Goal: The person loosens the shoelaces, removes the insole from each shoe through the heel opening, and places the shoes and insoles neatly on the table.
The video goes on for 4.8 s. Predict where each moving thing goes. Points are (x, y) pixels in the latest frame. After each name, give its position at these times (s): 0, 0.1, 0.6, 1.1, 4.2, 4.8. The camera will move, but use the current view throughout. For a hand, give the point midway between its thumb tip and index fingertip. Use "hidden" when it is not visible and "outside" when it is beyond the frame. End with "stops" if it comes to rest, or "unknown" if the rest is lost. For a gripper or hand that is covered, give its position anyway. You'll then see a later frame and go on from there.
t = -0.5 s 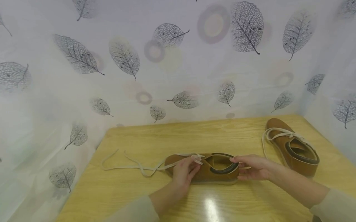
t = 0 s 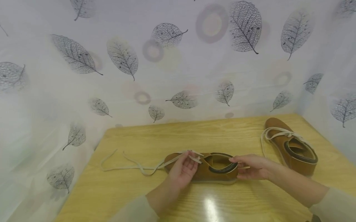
white shoelace: (155, 168) (155, 168) (163, 154) (151, 146) hidden (145, 171)
left hand: (188, 151) (186, 150) (168, 140) (149, 138) unknown

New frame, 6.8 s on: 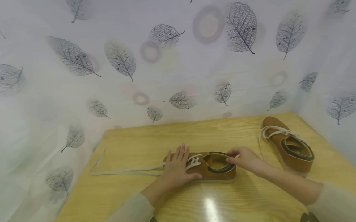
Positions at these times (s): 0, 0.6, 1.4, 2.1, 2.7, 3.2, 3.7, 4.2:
right hand: (226, 159) (220, 161) (218, 167) (217, 170) (215, 164) (211, 156) (219, 155) (229, 153)

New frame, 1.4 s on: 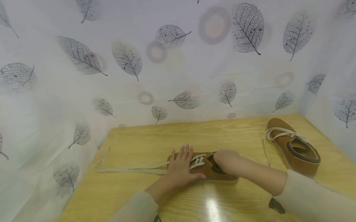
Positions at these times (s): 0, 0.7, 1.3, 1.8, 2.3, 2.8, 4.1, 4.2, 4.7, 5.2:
tan insole: hidden hidden hidden (223, 162) (223, 161) (228, 159) (231, 158) (232, 157) (235, 155) (236, 156)
right hand: (223, 167) (221, 170) (219, 164) (216, 156) (224, 155) (233, 154) (241, 161) (243, 160) (251, 156) (241, 162)

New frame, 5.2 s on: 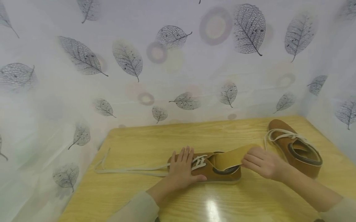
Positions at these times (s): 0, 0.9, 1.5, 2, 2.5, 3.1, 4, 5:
tan insole: (237, 157) (240, 155) (241, 155) (246, 154) (250, 154) (251, 152) (259, 152) (289, 165)
right hand: (243, 164) (254, 162) (241, 159) (249, 160) (254, 160) (238, 163) (249, 163) (276, 175)

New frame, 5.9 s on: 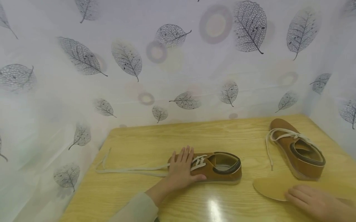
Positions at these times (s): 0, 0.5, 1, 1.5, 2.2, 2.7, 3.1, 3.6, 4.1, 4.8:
brown lace-up shoe: hidden (205, 168) (205, 168) (205, 169) (205, 169) (205, 169) (205, 168) (204, 169) (199, 166) (194, 166)
tan insole: (305, 191) (308, 196) stops
right hand: (292, 214) (293, 218) (289, 203) (270, 188) (254, 171) (239, 154) (229, 153) (227, 157) (220, 162) (212, 167)

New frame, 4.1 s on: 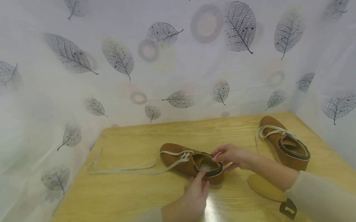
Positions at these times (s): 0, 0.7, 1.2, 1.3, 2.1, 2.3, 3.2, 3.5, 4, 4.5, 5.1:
brown lace-up shoe: (192, 164) (187, 164) (181, 162) (179, 162) (163, 156) (160, 154) (149, 146) (145, 144) (143, 144) stops
left hand: (198, 174) (186, 173) (177, 170) (175, 170) (157, 161) (153, 159) (140, 151) (136, 148) (134, 147) (133, 145) (152, 148)
right hand: (212, 159) (205, 165) (196, 164) (193, 164) (174, 156) (170, 155) (151, 150) (148, 147) (147, 147) (147, 149) (162, 139)

